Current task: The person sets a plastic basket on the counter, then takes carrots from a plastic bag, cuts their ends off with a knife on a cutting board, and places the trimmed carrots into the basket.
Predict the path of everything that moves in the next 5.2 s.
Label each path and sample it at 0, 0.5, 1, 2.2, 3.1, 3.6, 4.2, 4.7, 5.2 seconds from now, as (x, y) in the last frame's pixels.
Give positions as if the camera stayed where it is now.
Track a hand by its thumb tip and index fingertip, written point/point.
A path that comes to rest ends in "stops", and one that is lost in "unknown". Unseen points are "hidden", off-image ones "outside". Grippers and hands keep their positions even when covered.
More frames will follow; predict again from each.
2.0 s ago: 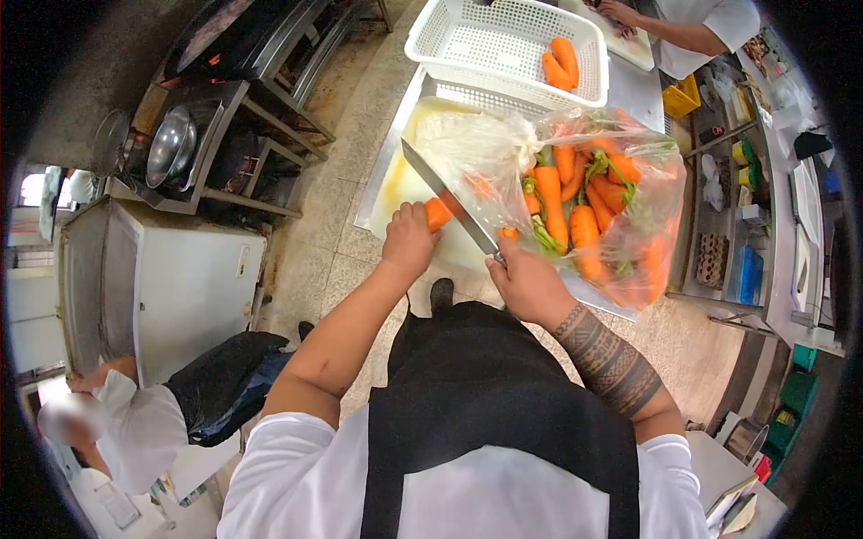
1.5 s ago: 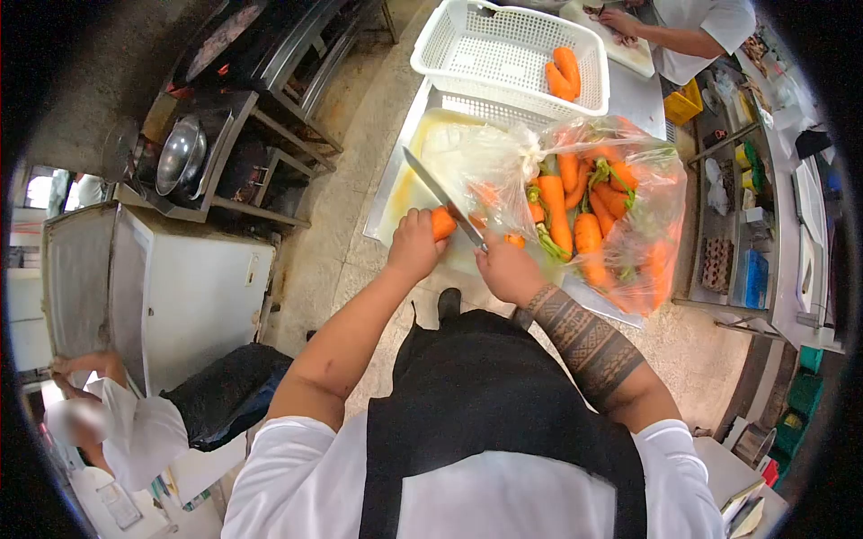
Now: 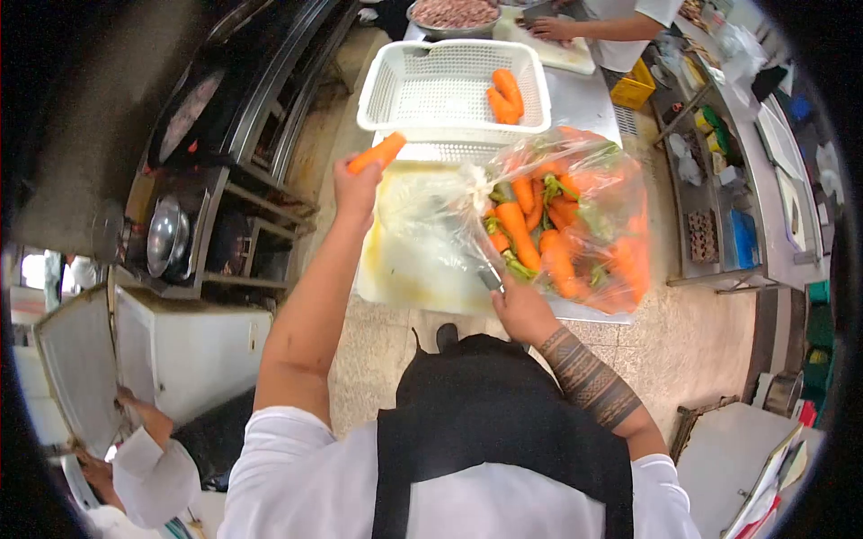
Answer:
large kitchen knife: (479, 263) (485, 263) (482, 274) (485, 270) (458, 241) (399, 252) (453, 242) (418, 220) (446, 245)
short tapered carrot: (376, 154) (461, 116) (426, 114) stops
medium orange carrot: hidden hidden hidden (444, 192) (414, 280) (416, 289) (404, 272) (411, 283) (398, 278)
left hand: (378, 160)/(358, 156) (486, 136)/(473, 115) (495, 223)/(498, 219) (389, 159)/(408, 152) (411, 303)/(399, 275) (414, 309)/(401, 283) (413, 281)/(393, 259) (410, 302)/(390, 285) (407, 291)/(384, 268)
right hand: (495, 294)/(503, 280) (495, 298)/(504, 292) (488, 303)/(497, 293) (497, 301)/(501, 286) (490, 295)/(498, 288) (444, 293)/(458, 289) (487, 285)/(495, 282) (456, 276)/(467, 270) (481, 288)/(491, 283)

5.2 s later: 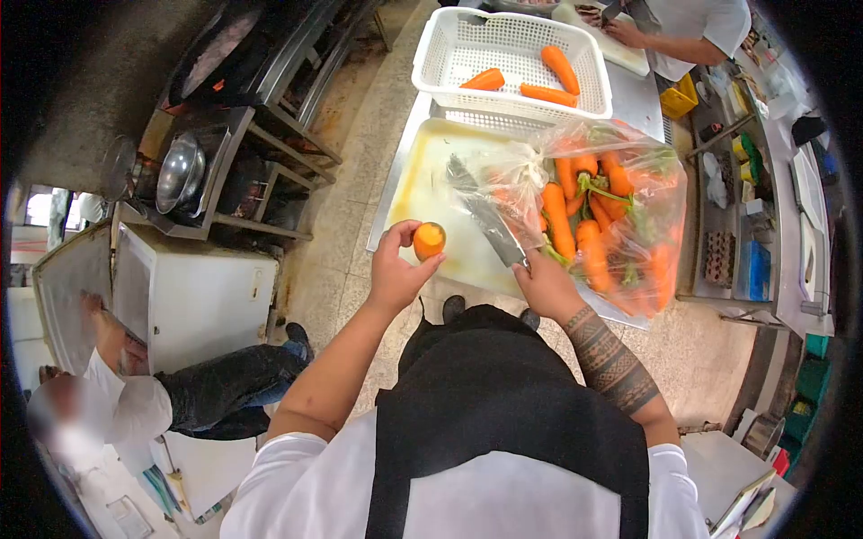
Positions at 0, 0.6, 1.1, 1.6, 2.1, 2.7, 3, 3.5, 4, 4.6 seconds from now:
large kitchen knife: (485, 216) (479, 225) (454, 213) (494, 217) (502, 236) (492, 215) (497, 230) (500, 233) (504, 237) (476, 204)
medium orange carrot: (429, 241) (445, 245) (446, 244) (427, 186) (497, 129) (555, 88) stops
thick tapered carrot: hidden hidden hidden hidden hidden hidden hidden hidden (595, 154) (415, 194)
left hand: (439, 257)/(419, 228) (452, 257)/(442, 230) (453, 258)/(443, 230) (435, 203)/(427, 170) (523, 91)/(517, 69) (521, 101)/(520, 77) (577, 178)/(579, 165) (580, 169)/(589, 156) (576, 171)/(595, 158) (423, 209)/(414, 191)
right hand: (516, 266)/(525, 263) (511, 281)/(524, 281) (486, 267)/(496, 264) (523, 272)/(531, 263) (513, 277)/(526, 274) (513, 273)/(524, 266) (508, 276)/(518, 269) (510, 279)/(519, 270) (511, 275)/(521, 271) (483, 266)/(496, 269)

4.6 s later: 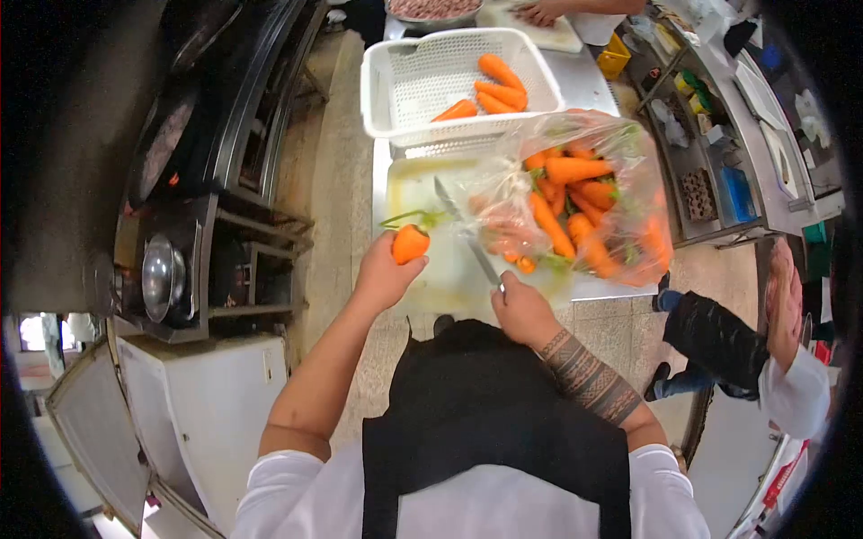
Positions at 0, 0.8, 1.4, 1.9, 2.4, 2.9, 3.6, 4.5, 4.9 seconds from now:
large kitchen knife: (468, 234) (402, 248) (405, 250) (430, 253) (422, 217) (481, 231) (487, 236) (470, 232) (440, 235)
thick tapered carrot: (409, 244) (416, 285) (414, 291) (356, 257) (408, 282) (387, 186) (462, 104) stops
stout conical carrot: (577, 170) (577, 170) (577, 170) (577, 170) (577, 170) (577, 170) (586, 169) (442, 285) (442, 285)
left hand: (420, 256)/(405, 240) (415, 303)/(401, 278) (415, 305)/(402, 281) (354, 271)/(327, 251) (404, 301)/(383, 283) (389, 201)/(364, 190) (576, 184)/(575, 166) (436, 312)/(419, 284) (433, 313)/(423, 282)
right hand: (494, 292)/(506, 290) (439, 309)/(452, 305) (438, 307)/(450, 303) (462, 308)/(473, 307) (452, 284)/(467, 282) (510, 285)/(520, 281) (515, 288)/(520, 281) (508, 283)/(515, 273) (480, 290)/(489, 283)

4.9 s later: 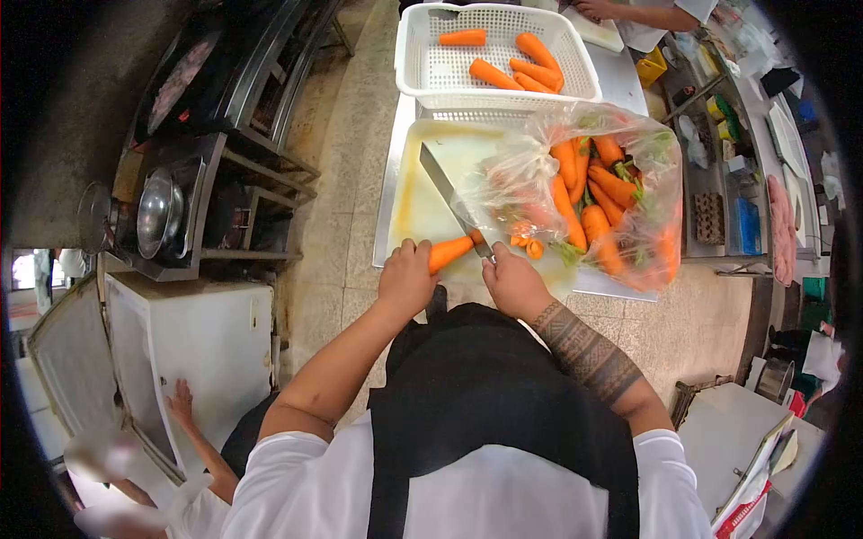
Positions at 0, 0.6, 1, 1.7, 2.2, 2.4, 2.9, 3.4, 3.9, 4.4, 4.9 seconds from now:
large kitchen knife: (454, 201) (491, 207) (479, 201) (439, 206) (490, 202) (490, 208) (487, 205) (459, 212) (491, 206) (495, 211) (491, 205)
stout conical carrot: (448, 252) (443, 261) (439, 247) (448, 254) (435, 219) (442, 171) (445, 234) (444, 248) (428, 239) (477, 155) (518, 85)
left hand: (435, 280)/(429, 246) (464, 266)/(444, 235) (441, 267)/(433, 230) (447, 272)/(441, 236) (442, 235)/(433, 196) (450, 191)/(447, 145) (444, 249)/(446, 215) (443, 264)/(440, 230) (439, 252)/(434, 216) (530, 58)/(523, 32) (611, 205)/(613, 191)
right hand: (487, 263)/(497, 258) (516, 266)/(525, 261) (508, 269)/(519, 265) (481, 277)/(491, 272) (517, 263)/(525, 258) (516, 268)/(525, 262) (511, 268)/(521, 265) (492, 273)/(505, 270) (511, 267)/(521, 264) (515, 273)/(524, 271) (515, 274)/(523, 271)

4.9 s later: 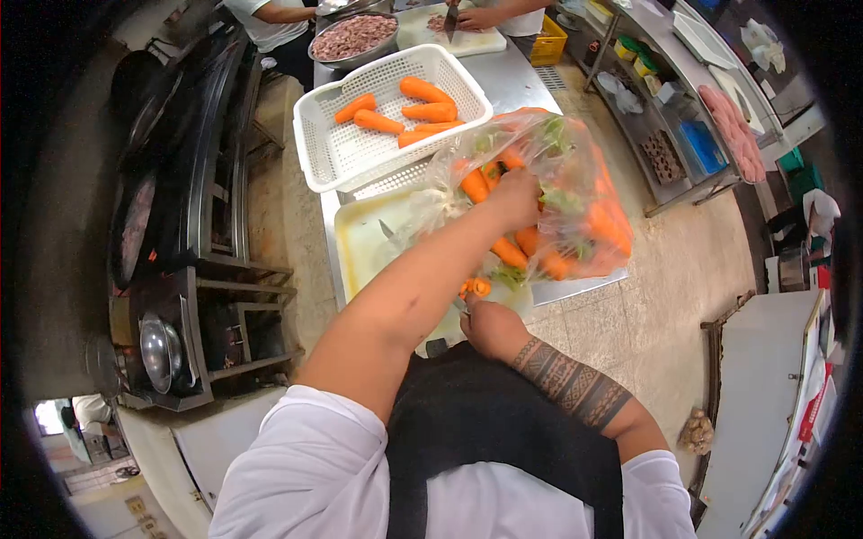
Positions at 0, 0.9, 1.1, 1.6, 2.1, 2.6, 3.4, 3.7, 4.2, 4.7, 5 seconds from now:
large kitchen knife: (421, 265) (410, 266) (420, 275) (388, 273) (364, 287) (363, 289) (413, 263) (385, 270) (425, 257) (424, 257) (417, 260)
carrot with dark blemish: (529, 191) (513, 189) (447, 192) (393, 306) (396, 309) (396, 313) (396, 318) (398, 320) (339, 173) (392, 87) (392, 87)
left hand: (534, 213)/(532, 199) (520, 214)/(512, 182) (461, 217)/(444, 188) (394, 328)/(374, 308) (390, 329)/(371, 306) (392, 330)/(375, 308) (383, 346)/(367, 324) (383, 348)/(366, 327) (321, 206)/(304, 185) (500, 238)/(500, 236) (501, 253)/(502, 250)
right hand: (464, 319)/(474, 311) (449, 312)/(457, 301) (451, 312)/(455, 298) (435, 320)/(446, 314) (412, 329)/(424, 322) (412, 332)/(422, 325) (452, 310)/(462, 305) (428, 318)/(439, 311) (461, 303)/(470, 291) (464, 308)/(470, 298) (462, 311)/(465, 297)

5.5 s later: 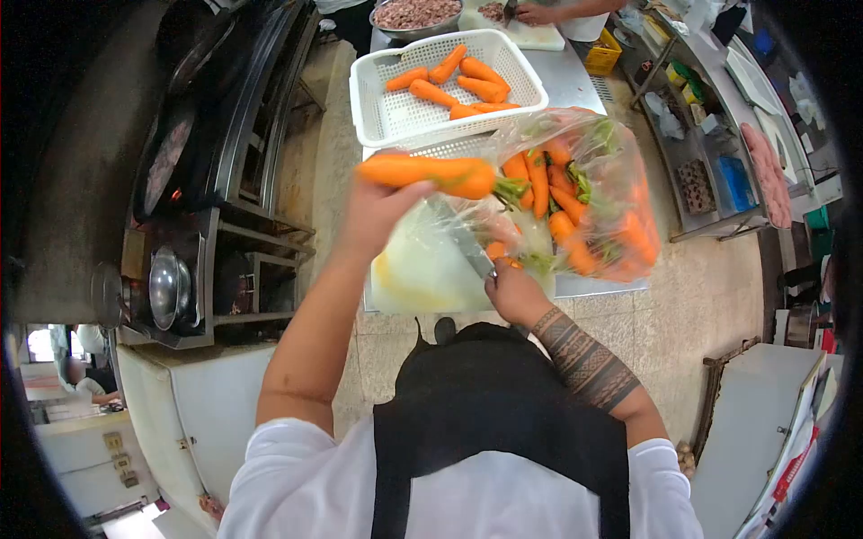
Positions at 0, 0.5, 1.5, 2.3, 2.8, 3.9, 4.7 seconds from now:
large kitchen knife: (464, 240) (428, 219) (398, 244) (402, 227) (454, 234) (441, 232) (439, 235)
long thick carrot: (429, 174) (378, 286) (371, 287) (404, 277) (389, 137) (437, 98) (437, 98)
carrot with green stalk: hidden hidden hidden (508, 224) (508, 224) (515, 223) (373, 170)
left hand: (424, 186)/(417, 160) (357, 302)/(358, 296) (343, 300)/(347, 289) (390, 302)/(383, 278) (377, 159)/(369, 141) (517, 242)/(522, 235) (340, 152)/(358, 133)
right hand: (489, 280)/(497, 271) (462, 279)/(471, 272) (432, 291)/(442, 287) (439, 285)/(451, 279) (484, 287)/(495, 282) (484, 292)/(490, 283) (486, 281)/(493, 271)

